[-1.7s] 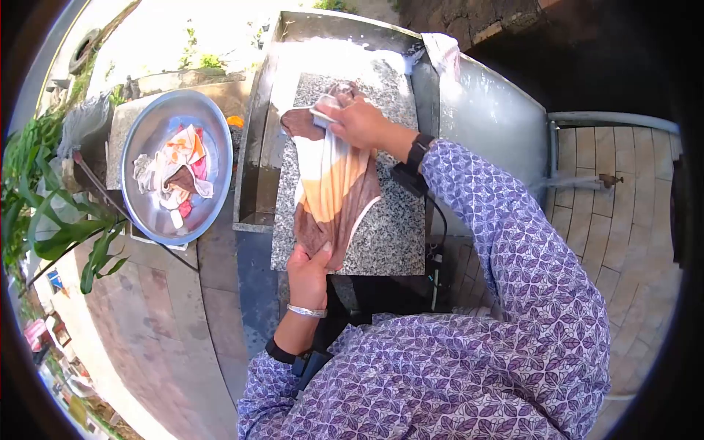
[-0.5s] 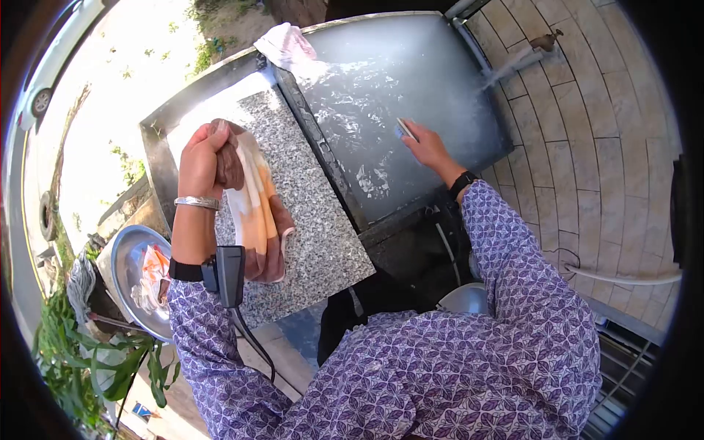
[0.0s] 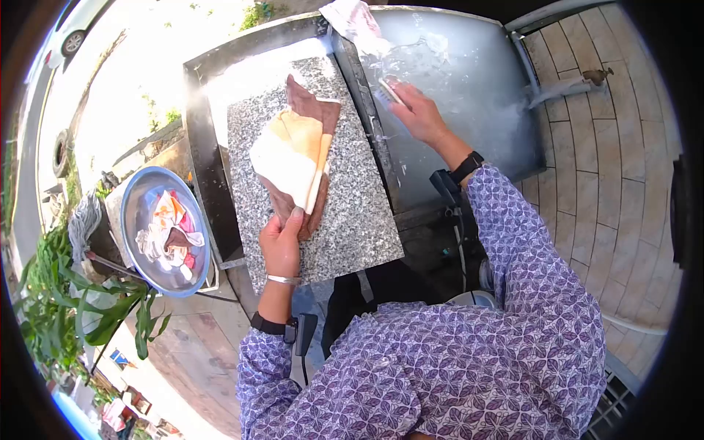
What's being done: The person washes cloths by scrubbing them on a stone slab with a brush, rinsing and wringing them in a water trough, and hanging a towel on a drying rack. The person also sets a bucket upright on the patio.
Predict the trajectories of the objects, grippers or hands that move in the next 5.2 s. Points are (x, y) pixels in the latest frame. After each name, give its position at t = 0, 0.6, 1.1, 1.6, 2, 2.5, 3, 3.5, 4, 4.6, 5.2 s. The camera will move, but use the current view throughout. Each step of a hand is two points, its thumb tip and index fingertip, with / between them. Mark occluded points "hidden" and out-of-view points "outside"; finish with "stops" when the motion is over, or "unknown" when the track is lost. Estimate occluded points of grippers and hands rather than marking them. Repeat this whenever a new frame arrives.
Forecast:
brown, orange and white striped cloth: (295, 159) (279, 165) (277, 176) (277, 167) (250, 124) (310, 159) (298, 183) (287, 162) (290, 161) (293, 174) (294, 171)
white scrub brush: (389, 92) (291, 217) (290, 126) (281, 96) (386, 70) (381, 98) (285, 112) (285, 180) (294, 208) (280, 98) (306, 51)
left hand: (296, 210)/(298, 210) (303, 254)/(297, 265) (298, 251)/(296, 261) (292, 249)/(284, 236) (246, 119)/(248, 104) (311, 238)/(317, 235) (315, 260)/(317, 254) (312, 258)/(313, 253) (315, 260)/(315, 255) (312, 255)/(313, 250) (308, 248)/(305, 238)
right hand: (394, 110)/(393, 87) (288, 199)/(260, 188) (290, 150)/(270, 136) (278, 112)/(264, 95) (379, 84)/(380, 55) (388, 117)/(383, 90) (287, 124)/(272, 109) (284, 183)/(257, 173) (285, 197)/(259, 188) (282, 118)/(263, 103) (345, 204)/(338, 190)

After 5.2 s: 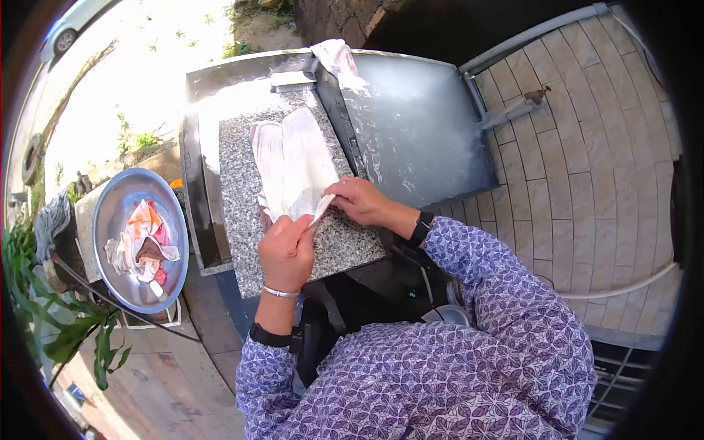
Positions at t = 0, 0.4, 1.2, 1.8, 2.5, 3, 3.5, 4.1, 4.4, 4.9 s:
brown, orange and white striped cloth: (295, 167) (403, 106) (417, 129) (440, 121) (426, 110) (410, 129) (461, 94) (410, 119) (422, 126) (429, 131)
left hand: (309, 232)/(309, 219) (337, 77)/(337, 75) (386, 159)/(387, 152) (415, 83)/(396, 67) (391, 154)/(385, 154) (382, 168)/(374, 168) (436, 89)/(431, 82) (425, 167)/(425, 162) (425, 151)/(421, 144) (415, 120)/(420, 122)
right hand: (333, 205)/(326, 193) (462, 83)/(456, 76) (443, 165)/(437, 160) (489, 107)/(492, 101) (405, 110)/(404, 99) (414, 90)/(411, 91) (506, 91)/(503, 85) (430, 147)/(426, 150) (438, 145)/(436, 144) (445, 119)/(441, 115)

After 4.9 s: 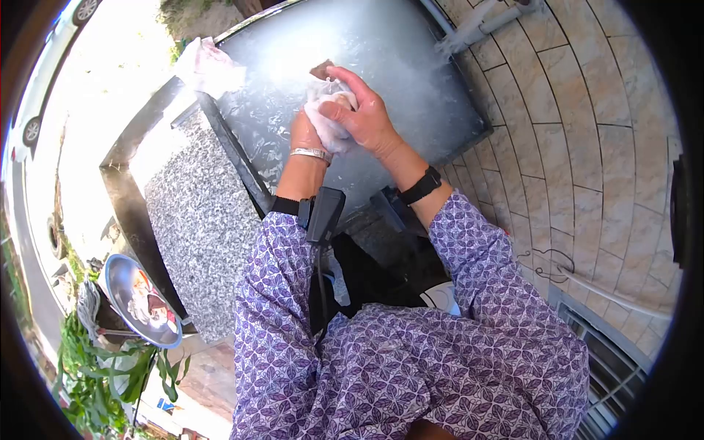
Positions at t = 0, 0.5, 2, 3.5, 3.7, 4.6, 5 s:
brown, orange and white striped cloth: (329, 112) (318, 143) (337, 109) (326, 129) (305, 138) (309, 115) (320, 125)
left hand: (313, 96)/(328, 91) (310, 117)/(319, 110) (312, 126)/(299, 123) (302, 122)/(317, 117) (293, 119)/(304, 115) (345, 152)/(325, 125) (310, 161)/(315, 157)
right hand: (329, 98)/(328, 89) (318, 118)/(318, 128) (347, 100)/(349, 90) (325, 105)/(324, 107) (294, 153)/(299, 143) (360, 127)/(366, 122) (391, 122)/(395, 118)

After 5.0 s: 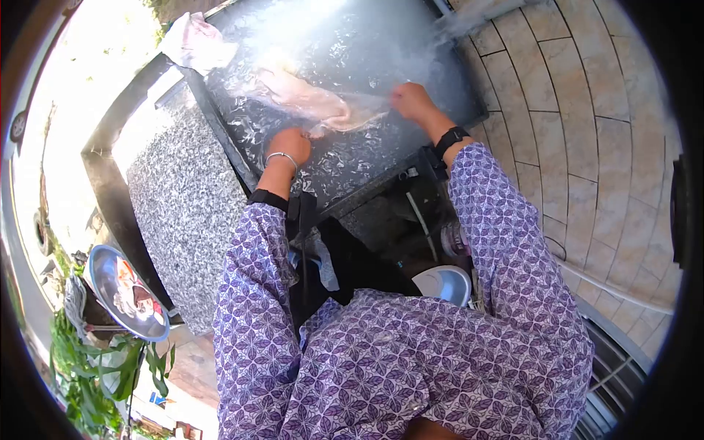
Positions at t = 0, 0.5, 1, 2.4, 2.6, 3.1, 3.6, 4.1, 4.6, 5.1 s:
brown, orange and white striped cloth: (313, 102) (354, 26) (315, 86) (244, 278) (200, 310) (177, 306) (172, 309) (189, 278) (167, 329) (169, 322)
left hand: (302, 139)/(307, 135) (195, 2)/outside (285, 146)/(288, 129) (248, 353)/(239, 340) (171, 348)/(171, 340) (151, 307)/(157, 277) (142, 278)/(133, 280) (174, 250)/(163, 235) (115, 330)/(120, 308) (136, 284)/(131, 285)
right hand: (387, 101)/(391, 98) (513, 3)/(503, 4) (393, 111)/(395, 103) (225, 209)/(215, 226) (226, 264)/(215, 252) (183, 314)/(167, 308) (166, 337)/(169, 314) (201, 316)/(201, 298) (158, 325)/(150, 322) (183, 355)/(183, 340)

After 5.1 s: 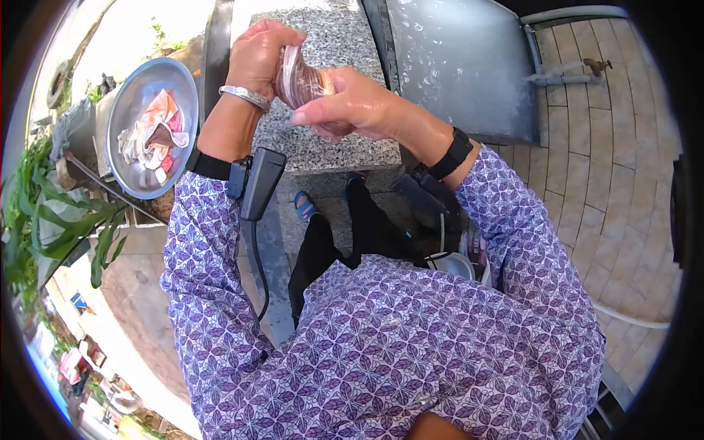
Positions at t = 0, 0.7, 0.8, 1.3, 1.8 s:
brown, orange and white striped cloth: (305, 84) (299, 111) (297, 111) (219, 186) (164, 257)
left hand: (298, 35)/(290, 32) (290, 71)/(281, 61) (271, 63)/(266, 49) (135, 169)/(157, 151) (130, 243)/(126, 233)
right hand: (301, 118)/(303, 112) (299, 131)/(299, 118) (296, 130)/(292, 130) (242, 192)/(224, 208) (185, 249)/(180, 272)

